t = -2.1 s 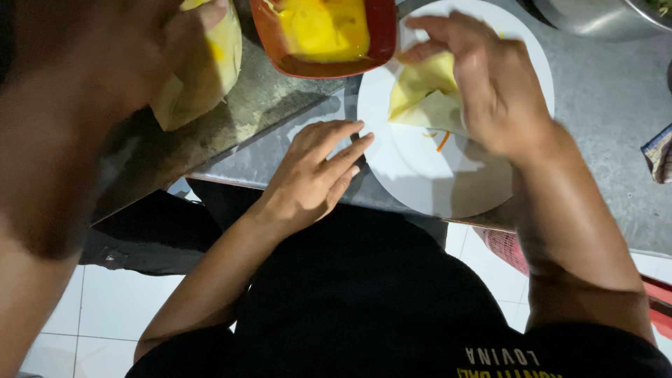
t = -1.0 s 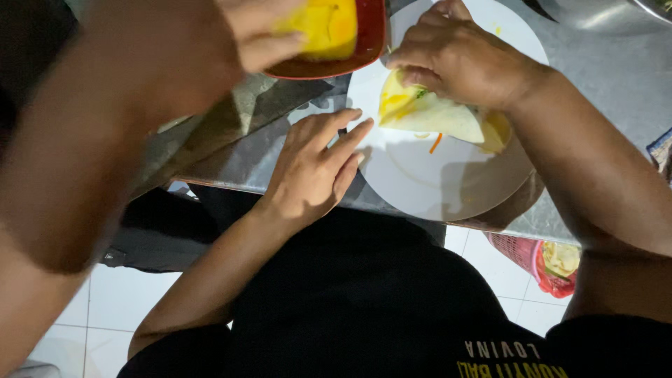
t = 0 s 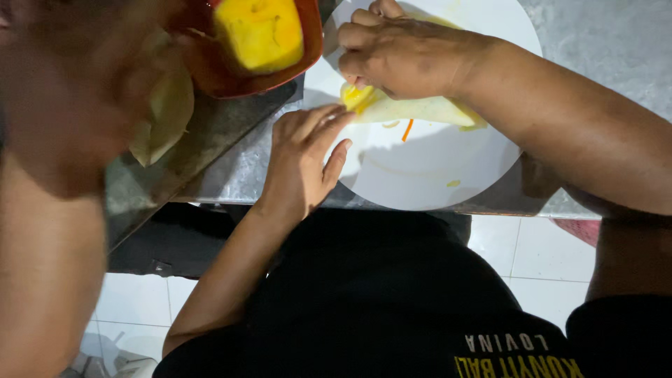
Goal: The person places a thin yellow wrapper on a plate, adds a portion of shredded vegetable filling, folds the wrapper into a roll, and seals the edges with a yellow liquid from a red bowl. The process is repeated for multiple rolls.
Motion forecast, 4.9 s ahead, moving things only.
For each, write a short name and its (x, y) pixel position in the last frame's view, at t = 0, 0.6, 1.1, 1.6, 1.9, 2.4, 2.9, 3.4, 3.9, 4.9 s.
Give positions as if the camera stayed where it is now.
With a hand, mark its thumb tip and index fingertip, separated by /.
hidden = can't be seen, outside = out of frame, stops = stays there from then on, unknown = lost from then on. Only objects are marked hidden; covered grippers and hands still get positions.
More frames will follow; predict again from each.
thin yellow wrapper with vegetable filling: (414, 100) (416, 104) (422, 101) (426, 90) (436, 86) (420, 85) (419, 84) (429, 69) (423, 65) (423, 71)
left hand: (348, 146)/(350, 113) (353, 130)/(341, 96) (355, 120)/(350, 108) (362, 119)/(358, 103) (390, 125)/(397, 104) (378, 162)/(398, 135) (378, 126)/(374, 93) (368, 108)/(364, 99) (364, 94)/(368, 68) (365, 112)/(366, 86)
right hand: (369, 83)/(368, 87) (374, 86)/(363, 91) (372, 99)/(362, 98) (377, 68)/(370, 62) (401, 54)/(396, 54) (421, 79)/(398, 71) (430, 72)/(408, 70) (405, 141)/(400, 116) (389, 129)/(387, 87) (392, 133)/(385, 117)

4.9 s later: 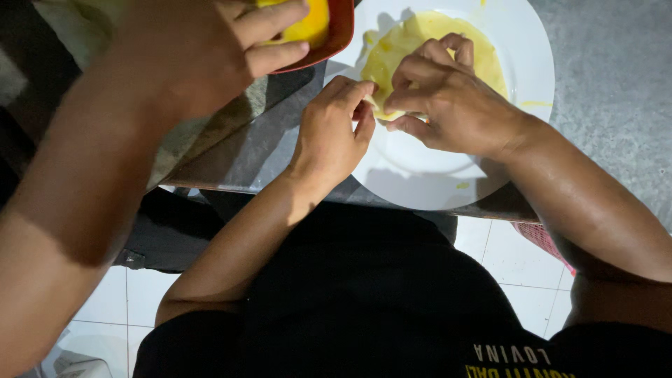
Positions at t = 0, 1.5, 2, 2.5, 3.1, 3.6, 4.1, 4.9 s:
thin yellow wrapper with vegetable filling: (430, 76) (424, 83) (434, 77) (437, 82) (448, 118) (463, 101) (403, 17) (403, 76)
left hand: (368, 113)/(372, 87) (380, 110)/(398, 75) (396, 121)/(408, 90) (408, 147)/(412, 111) (428, 150)/(430, 134) (354, 93)/(364, 85) (354, 50)/(380, 34) (347, 95)/(381, 78)
right hand: (394, 136)/(389, 119) (407, 67)/(389, 54) (439, 71)/(419, 58) (449, 55)/(415, 46) (332, 58)/(332, 42) outside (553, 88)/(436, 42) (384, 227)/(380, 157)

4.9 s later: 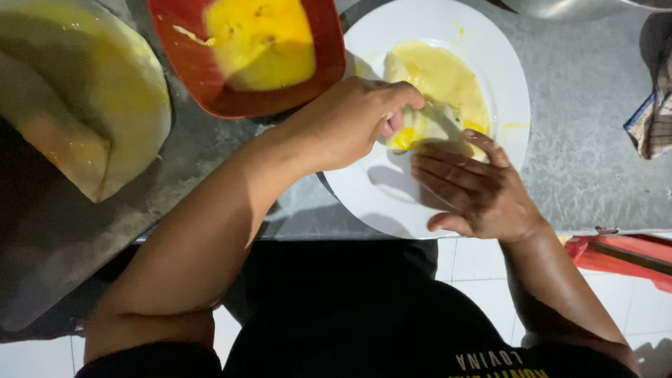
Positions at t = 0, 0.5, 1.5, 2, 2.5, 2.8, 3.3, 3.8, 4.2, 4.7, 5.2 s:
thin yellow wrapper with vegetable filling: (436, 103) (444, 109) (427, 129) (426, 130) (422, 128) (415, 124) (414, 118) (419, 117) (432, 89) (422, 107) (422, 107)
left hand: (386, 117)/(416, 104) (405, 119)/(430, 104) (484, 104)/(484, 114) (476, 117)/(483, 121) (468, 106)/(474, 106) (438, 103)/(451, 103) (416, 92)/(432, 103) (418, 92)/(435, 108) (428, 130)/(447, 122) (439, 217)/(448, 202) (406, 134)/(430, 122)
right hand: (420, 228)/(411, 170) (515, 213)/(499, 180) (490, 192)/(502, 171) (472, 158)/(490, 141) (460, 148)/(466, 141) (433, 157)/(441, 137) (420, 192)/(427, 169) (402, 215)/(415, 173) (544, 141)/(481, 105) (293, 45)/(304, 53) (501, 27)/(466, 14)

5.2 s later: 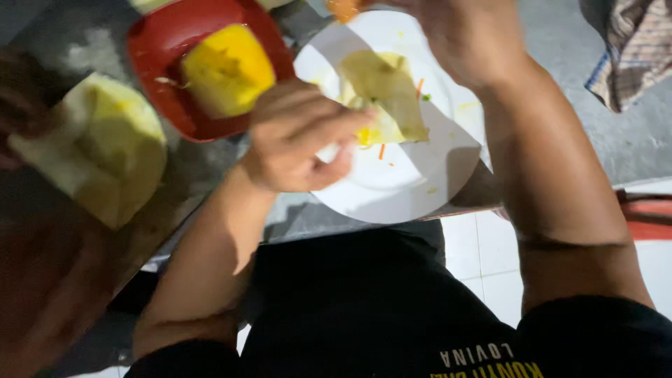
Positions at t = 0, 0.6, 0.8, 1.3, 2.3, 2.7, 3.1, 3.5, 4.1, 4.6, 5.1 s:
thin yellow wrapper with vegetable filling: (383, 100) (384, 109) (380, 112) (387, 111) (379, 112) (375, 110) (376, 108) (367, 108) (365, 106) (365, 109) (352, 113)
left hand: (356, 137)/(373, 123) (355, 117)/(376, 99) (355, 113)/(374, 97) (359, 124)/(378, 106) (356, 177)/(377, 146) (355, 169)/(372, 142) (354, 174)/(373, 134) (337, 163)/(362, 136) (346, 163)/(364, 130) (341, 184)/(353, 142) (260, 182)/(249, 163)
right hand: (428, 23)/(402, 14) (417, 233)/(408, 167) (403, 223)/(395, 157) (391, 220)/(388, 180) (404, 162)/(390, 136) (404, 163)/(389, 132) (401, 166)/(381, 131) (388, 179)/(372, 135) (386, 160)/(373, 127) (406, 177)/(407, 133) (493, 99)/(491, 95)

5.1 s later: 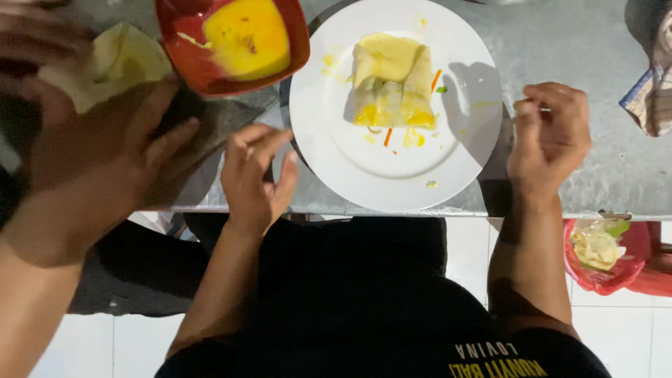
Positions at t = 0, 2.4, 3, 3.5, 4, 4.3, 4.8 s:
thin yellow wrapper with vegetable filling: (393, 84) (393, 84) (393, 84) (409, 77) (411, 73) (410, 74) (411, 83)
right hand: (533, 99)/(532, 96) (538, 150)/(537, 143) (524, 151)/(520, 145) (534, 141)/(527, 141) (535, 141)/(529, 144) (531, 145)/(527, 145) (529, 149)/(527, 152)

